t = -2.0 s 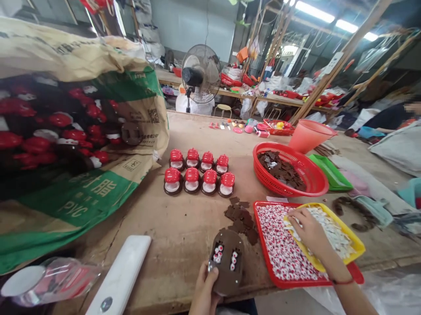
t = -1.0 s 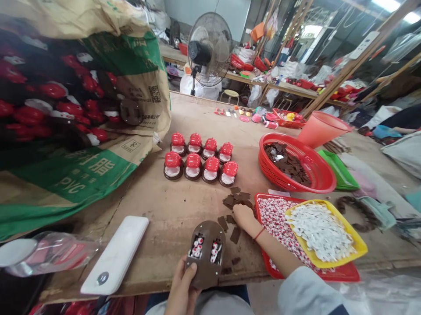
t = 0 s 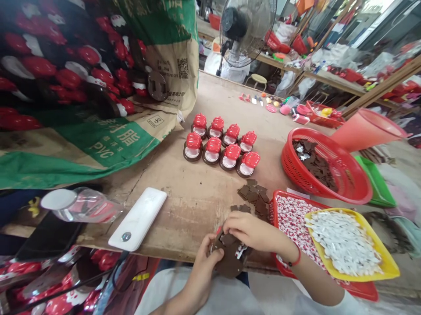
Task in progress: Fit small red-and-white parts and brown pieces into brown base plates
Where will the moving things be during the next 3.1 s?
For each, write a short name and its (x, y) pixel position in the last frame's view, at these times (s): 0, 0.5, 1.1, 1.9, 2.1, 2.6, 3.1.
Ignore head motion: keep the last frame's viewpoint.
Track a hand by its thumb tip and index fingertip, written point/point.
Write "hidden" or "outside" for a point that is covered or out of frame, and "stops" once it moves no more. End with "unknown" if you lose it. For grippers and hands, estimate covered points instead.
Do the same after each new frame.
red toy with brown oval base: (230, 251) (223, 259) (219, 243) (217, 235) (220, 236) (223, 239) (223, 240)
small flat brown cover piece: (222, 234) (217, 233) (212, 231) (210, 225) (213, 225) (216, 228) (217, 229)
small flat brown cover piece: hidden hidden (247, 223) (241, 224) (245, 223) (232, 248) (233, 246)
left hand: (225, 247)/(221, 241) (221, 241)/(222, 236) (206, 236)/(207, 231) (205, 234)/(206, 226) (209, 232)/(211, 229) (215, 236)/(216, 234) (216, 236)/(215, 234)
right hand: (230, 229)/(224, 237) (217, 239)/(214, 238) (236, 204)/(233, 207) (245, 225)/(242, 227) (253, 228)/(245, 223) (236, 242)/(228, 244) (236, 240)/(228, 242)

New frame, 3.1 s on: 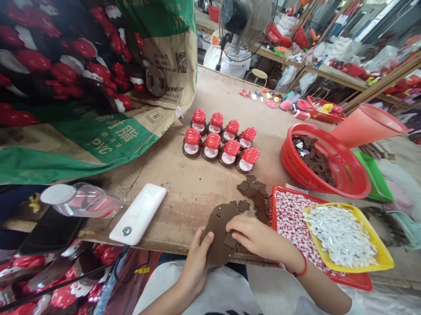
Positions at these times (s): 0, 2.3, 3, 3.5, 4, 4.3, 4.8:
red toy with brown oval base: (192, 143) (192, 143) (185, 144) (164, 177) (166, 173) stops
red toy with brown oval base: (212, 147) (212, 147) (205, 148) (188, 184) stops
red toy with brown oval base: (230, 153) (230, 153) (224, 155) (212, 189) stops
red toy with brown oval base: (248, 160) (248, 160) (242, 160) (234, 194) stops
red toy with brown oval base: (199, 121) (199, 121) (199, 121) (199, 121) (199, 121) (192, 117) (186, 128)
red toy with brown oval base: (216, 123) (216, 123) (216, 123) (216, 123) (216, 123) (208, 123) (205, 133)
red toy with brown oval base: (231, 130) (231, 130) (231, 130) (231, 130) (231, 130) (224, 129) (222, 138)
red toy with brown oval base: (247, 137) (247, 137) (247, 137) (247, 137) (247, 137) (241, 132) (240, 142)
left hand: (214, 230)/(214, 228) (181, 254)/(190, 250) (205, 167)/(201, 154) (171, 211)/(181, 192) (205, 142)/(205, 131) (200, 133)/(198, 126) (201, 145)/(201, 140)
right hand: (234, 233)/(226, 236) (234, 237)/(224, 227) (226, 173)/(224, 163) (223, 218)/(213, 198) (238, 151)/(232, 142) (225, 145)/(225, 138) (223, 157)/(223, 149)

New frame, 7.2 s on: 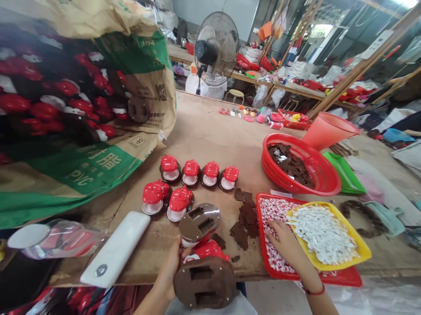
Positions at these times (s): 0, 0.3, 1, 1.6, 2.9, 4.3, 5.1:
red toy with brown oval base: (209, 244) (206, 263) outside outside outside outside outside
red toy with brown oval base: (222, 223) (218, 233) (210, 263) (215, 262) (209, 265) (211, 268) (215, 264)
handful of small red-and-white parts: hidden hidden hidden hidden (268, 241) (239, 241) (230, 311)
right hand: (268, 230)/(264, 223) (267, 230)/(263, 222) (221, 242)/(218, 243) (226, 238)/(223, 242) (262, 236)/(263, 235) (244, 227)/(234, 242) (233, 288)/outside

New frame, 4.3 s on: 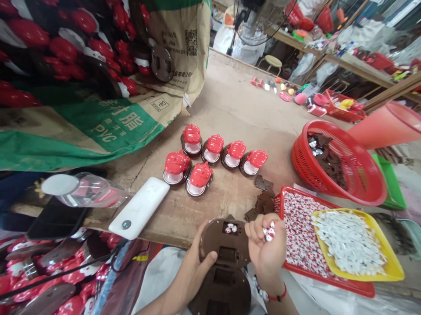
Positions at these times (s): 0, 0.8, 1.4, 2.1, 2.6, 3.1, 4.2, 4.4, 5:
red toy with brown oval base: (220, 291) (221, 298) (224, 295) (223, 303) (224, 303) (228, 299) (224, 293) (224, 296) (223, 299)
handful of small red-and-white parts: (269, 232) (249, 292) (260, 296) (239, 308) outside (226, 314) (222, 309) (222, 312) (221, 314)
pinch of small red-and-white parts: hidden hidden hidden hidden hidden hidden (298, 222) (257, 238) (228, 253)
right hand: (278, 219)/(263, 232) (254, 273)/(246, 295) (267, 275)/(258, 297) outside (243, 303)/outside (274, 259)/(267, 257) (293, 222)/(287, 217) (258, 239)/(249, 234) (253, 248)/(243, 242)

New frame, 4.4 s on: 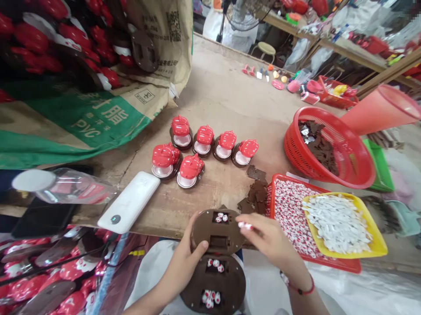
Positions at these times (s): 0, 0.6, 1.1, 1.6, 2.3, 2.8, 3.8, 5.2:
red toy with brown oval base: (213, 283) (212, 286) (210, 280) (210, 280) (211, 266) (213, 258) (209, 274) (212, 279)
red toy with brown oval base: (218, 231) (218, 233) (216, 229) (214, 229) (212, 226) (210, 223) (213, 234) (215, 234)
pinch of small red-and-white parts: (245, 226) (218, 243) (217, 239) (214, 241) (212, 236) (211, 233) (212, 243) (216, 246)
bunch of small white pins: hidden hidden hidden hidden hidden (305, 198) hidden (236, 249)
right hand: (245, 227)/(238, 223) (241, 236)/(232, 231) (280, 216)/(276, 215) (283, 217)/(277, 216) (229, 228)/(226, 231) (304, 200)/(297, 196) (240, 175)/(234, 177) (224, 249)/(221, 244)

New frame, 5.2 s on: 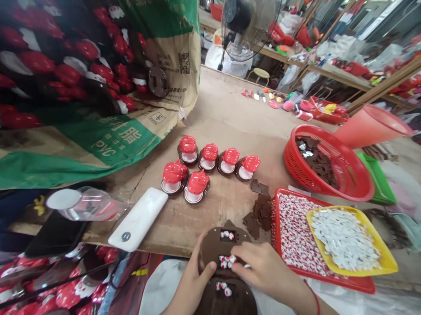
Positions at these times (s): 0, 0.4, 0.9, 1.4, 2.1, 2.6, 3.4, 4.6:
red toy with brown oval base: (225, 297) (226, 299) (227, 303) (219, 314) (226, 299) (225, 296) (226, 307) (226, 260)
red toy with brown oval base: (225, 249) (228, 249) (226, 251) (233, 247) (228, 245) (227, 246) (228, 249) (225, 228)
small flat brown cover piece: hidden hidden hidden hidden hidden (249, 217) (242, 238) (226, 213)
handful of small red-and-white parts: hidden hidden outside outside outside (224, 314) outside hidden
pinch of small red-and-white parts: (227, 262) (228, 260) (229, 260) (233, 259) (229, 257) (227, 257) (229, 260) (225, 235)
bunch of small white pins: (247, 265) (251, 238) (233, 235) hidden hidden hidden hidden hidden
left hand: (215, 256)/(207, 231) (216, 255)/(209, 229) (216, 255)/(208, 230) (222, 253)/(214, 227) (217, 249)/(208, 227) (214, 251)/(206, 229) (218, 254)/(213, 229) (215, 232)/(210, 211)
right hand: (235, 264)/(232, 259) (241, 239)/(241, 239) (235, 238)/(227, 229) outside (282, 222)/(279, 219) (254, 220)/(248, 211) (246, 236)/(240, 232) (229, 209)/(233, 212)

